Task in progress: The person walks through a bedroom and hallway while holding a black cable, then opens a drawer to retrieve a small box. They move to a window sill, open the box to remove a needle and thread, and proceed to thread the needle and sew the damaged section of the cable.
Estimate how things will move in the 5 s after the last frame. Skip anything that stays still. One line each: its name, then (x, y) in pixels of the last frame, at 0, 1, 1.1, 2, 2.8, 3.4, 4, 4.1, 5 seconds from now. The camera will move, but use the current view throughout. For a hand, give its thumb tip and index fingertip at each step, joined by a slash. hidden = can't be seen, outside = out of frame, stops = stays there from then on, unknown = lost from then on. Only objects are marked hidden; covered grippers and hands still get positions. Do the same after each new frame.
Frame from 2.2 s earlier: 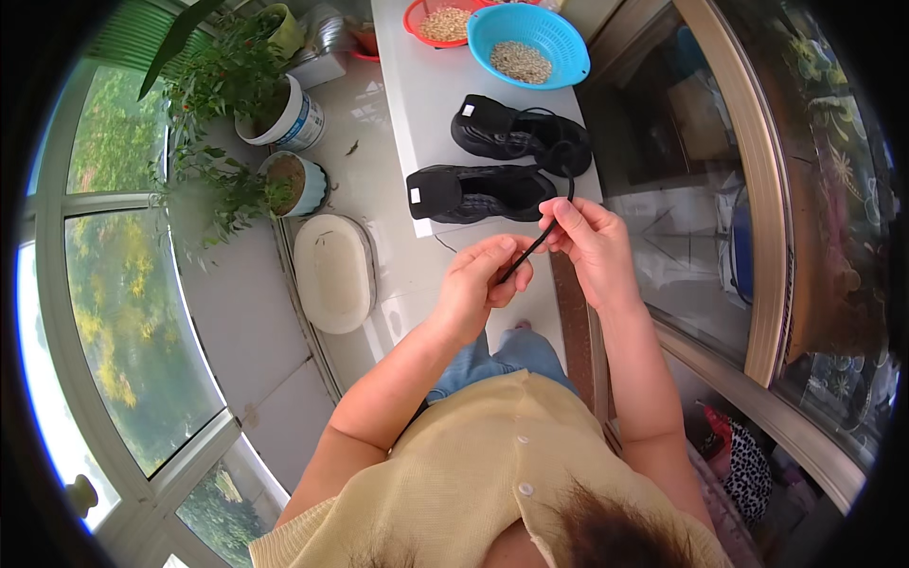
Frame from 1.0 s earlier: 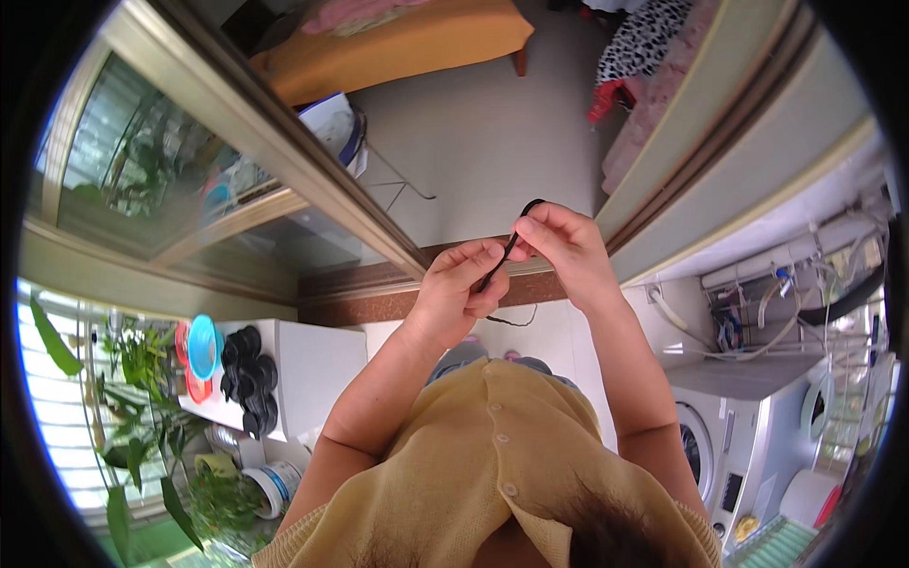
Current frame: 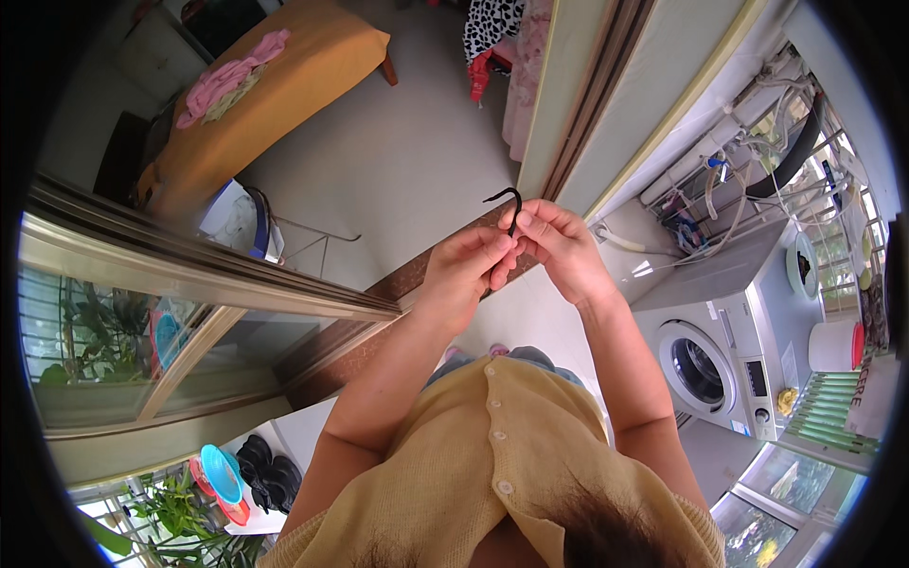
black cord: (513, 224) (549, 232) (549, 233) (555, 219) (514, 136) (370, 47) (368, 2) outside outside
left hand: (501, 239)/(509, 242) (536, 234)/(547, 237) (537, 232)/(549, 237) (553, 208)/(563, 220) (490, 108)/(498, 114) (324, 35)/(331, 34) outside outside outside
right hand: (523, 211)/(507, 224) (570, 209)/(555, 216) (573, 207)/(558, 217) (579, 191)/(560, 201) (538, 156)/(528, 161) (428, 56)/(427, 60) (448, 34)/(450, 39) (424, 14)/(426, 18) outside

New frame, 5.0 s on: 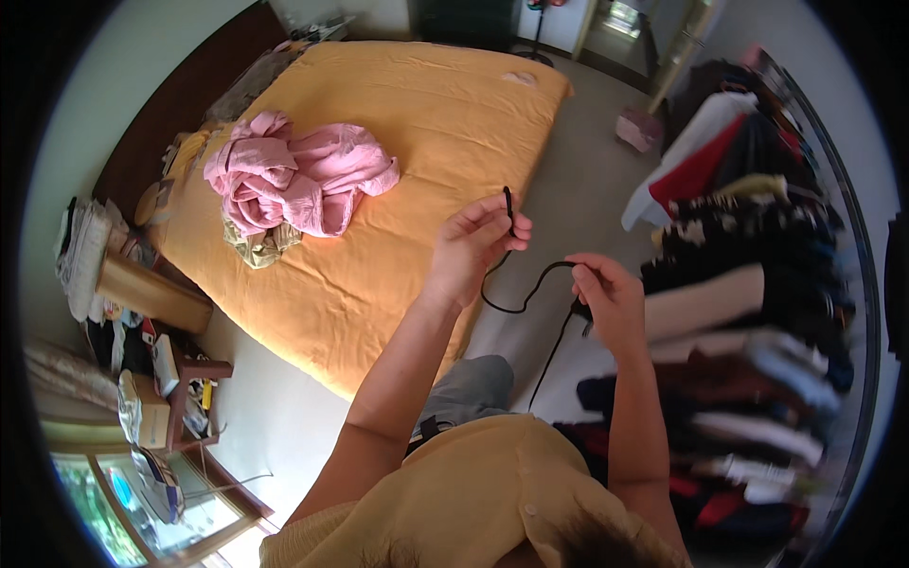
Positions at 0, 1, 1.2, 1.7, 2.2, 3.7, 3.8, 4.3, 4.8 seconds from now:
black cord: (514, 310) (634, 49) (628, 27) (629, 7) outside (669, 7) (674, 10) (698, 24) (729, 44)
left hand: (503, 215)/(515, 199) (619, 31)/(622, 34) (611, 14)/(613, 17) (626, 2)/(627, 4) outside (667, 2)/(667, 2) (673, 5)/(673, 5) (695, 22)/(695, 22) (729, 44)/(728, 45)
right hand: (576, 274)/(568, 265) (636, 37)/(634, 38) (629, 19)/(626, 20) (637, 7)/(636, 8) outside (678, 16)/(678, 17) (684, 20)/(685, 21) (704, 28)/(703, 29) (727, 41)/(728, 42)

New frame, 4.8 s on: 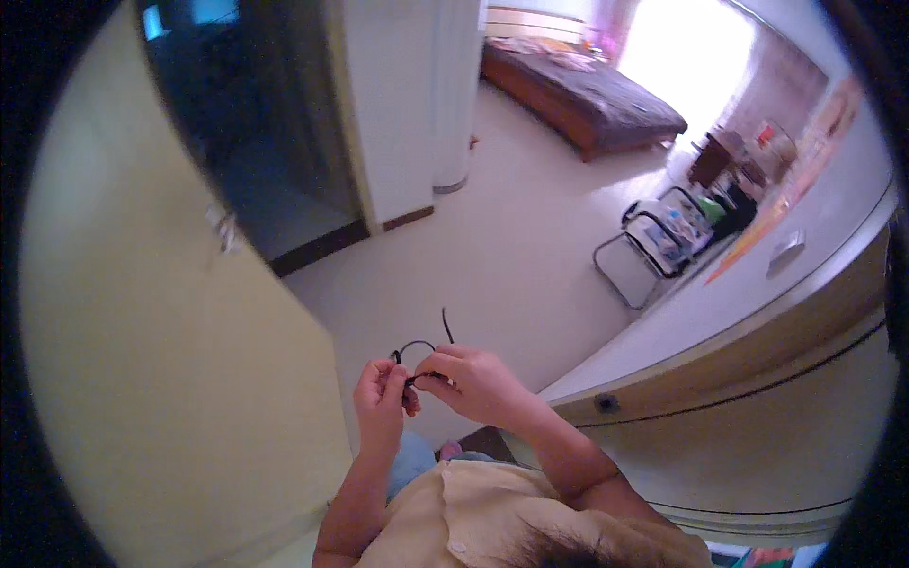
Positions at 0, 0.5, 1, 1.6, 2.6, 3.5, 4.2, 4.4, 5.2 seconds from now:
black cord: (416, 362) (504, 230) (528, 227) (532, 214) (607, 126) (656, 95) (683, 100) (689, 103) (708, 114)
left hand: (398, 366)/(399, 369) (494, 219)/(489, 228) (535, 222)/(530, 226) (537, 211)/(533, 215) (602, 122)/(602, 126) (655, 92)/(654, 93) (685, 101)/(684, 102) (690, 105)/(689, 105) (705, 113)/(706, 114)
right hand: (427, 382)/(427, 374) (526, 229)/(534, 233) (744, 262)/(764, 258) (768, 269)/(781, 276) (621, 131)/(620, 130) (664, 100)/(663, 100) (687, 100)/(689, 98) (688, 104)/(688, 104) (710, 114)/(710, 116)

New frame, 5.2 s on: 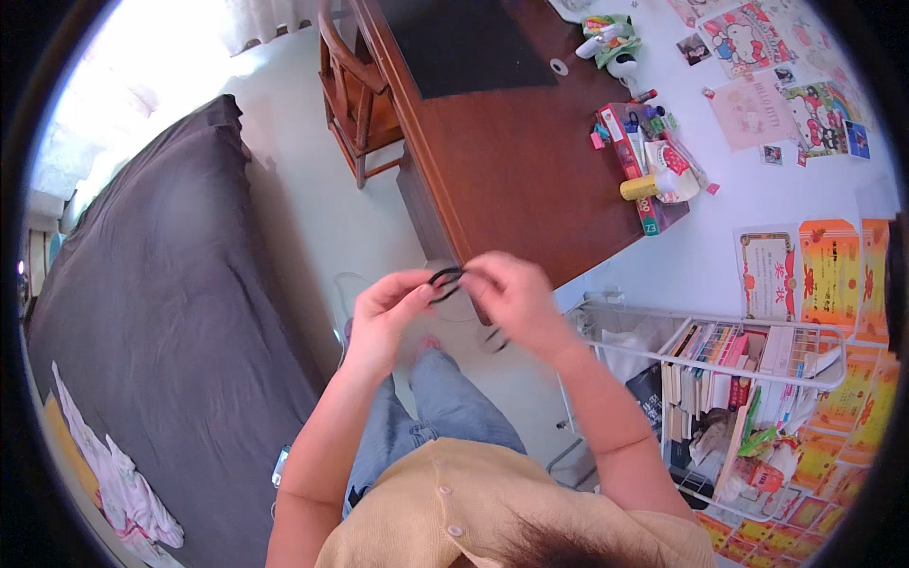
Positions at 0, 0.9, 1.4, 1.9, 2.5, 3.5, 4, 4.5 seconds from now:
black cord: (449, 283) (481, 159) stops
wooden desk drawer: (416, 185) (450, 189) (419, 197) (391, 208) (383, 206) stops
large black thread spool: hidden hidden (435, 187) (435, 187) (404, 201) (383, 204) (383, 185) (383, 185)
white thread spool: hidden hidden (408, 232) (408, 232) (408, 232) (408, 232) (392, 222) (383, 232)
left hand: (425, 286)/(432, 281) (473, 224)/(436, 209) (426, 232)/(394, 209) (370, 253)/(348, 228) (397, 217)/(397, 196) (392, 222)/(383, 203) (393, 222)/(405, 219) (379, 229)/(396, 228)
right hand: (471, 275)/(473, 271) (480, 169)/(488, 178) stops

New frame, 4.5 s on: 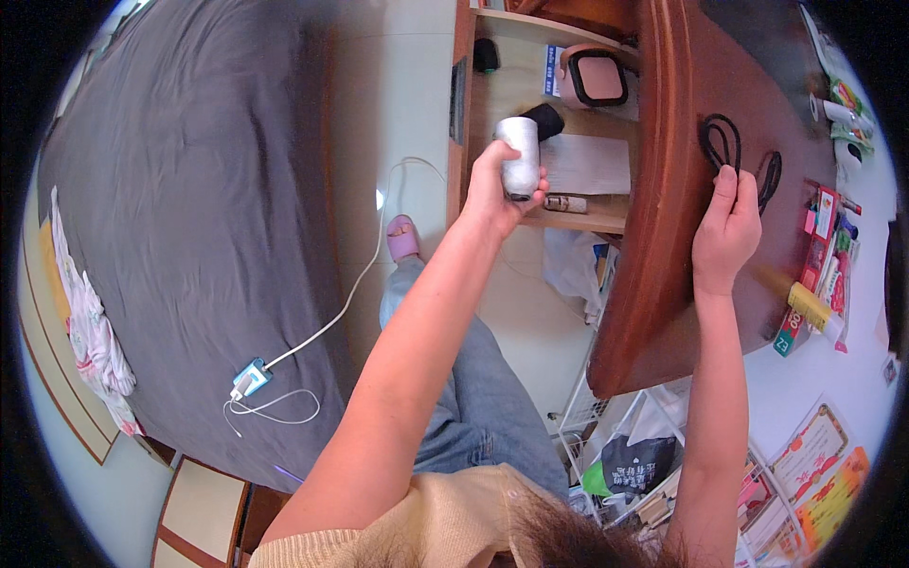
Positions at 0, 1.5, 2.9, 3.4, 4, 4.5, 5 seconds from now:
black cord: (733, 159) (728, 169) (728, 173) (726, 169) (715, 175) outside hidden
wooden desk drawer: (543, 121) (562, 119) (537, 120) (554, 112) (606, 98) outside hidden
white thread spool: (518, 156) (612, 106) (612, 106) (612, 106) hidden hidden hidden
small black thread spool: (486, 55) (486, 55) (525, 87) (552, 50) hidden hidden hidden
left hand: (511, 146)/(533, 155) (513, 152)/(494, 105) (514, 50)/(529, 73) (514, 114)/(477, 100) (564, 58)/(571, 85) outside unknown
right hand: (728, 170)/(722, 184) (716, 176)/(715, 187) (717, 177)/(716, 191) (712, 174)/(712, 188) (697, 175)/(700, 185) outside unknown

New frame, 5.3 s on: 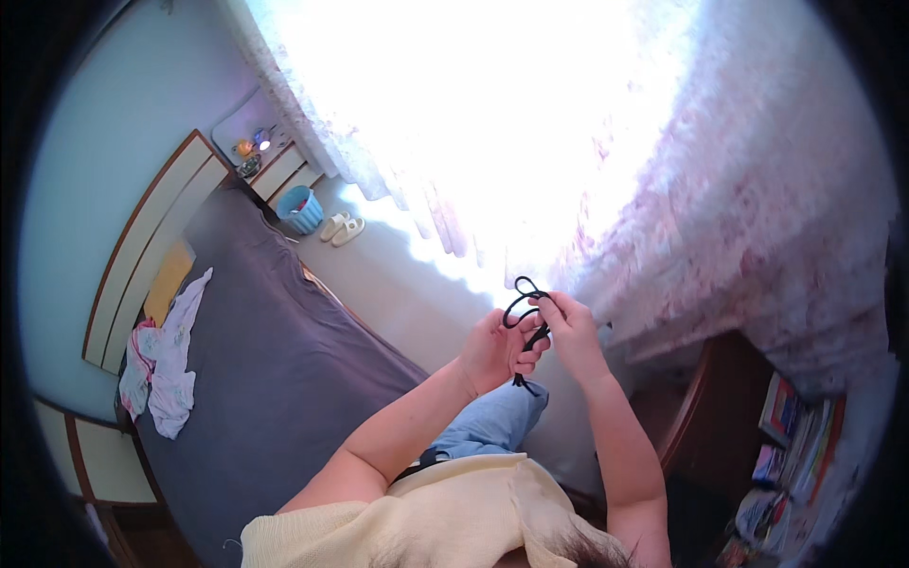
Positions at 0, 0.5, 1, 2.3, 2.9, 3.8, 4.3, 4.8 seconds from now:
black cord: (528, 321) (446, 105) (600, 132) (317, 199) (260, 158) (229, 163) (223, 170) (252, 164)
pink floral curtain: (668, 185) (668, 185) (630, 92) hidden hidden hidden hidden hidden
pink floral curtain: (376, 121) (376, 121) (376, 121) (376, 121) (251, 60) (236, 84) (229, 86) (316, 85)
left hand: (513, 310)/(545, 323) (462, 99)/(446, 99) (613, 149)/(617, 142) (325, 191)/(331, 189) (264, 154)/(268, 152) (232, 159)/(233, 158) (225, 166)/(227, 165) (255, 161)/(256, 161)
right hand: (543, 302)/(533, 306) (502, 102)/(490, 78) (665, 45)/(657, 39) (366, 28)/outside (292, 16)/outside (265, 42)/(274, 32) (248, 84)/(244, 80) (292, 146)/(289, 145)

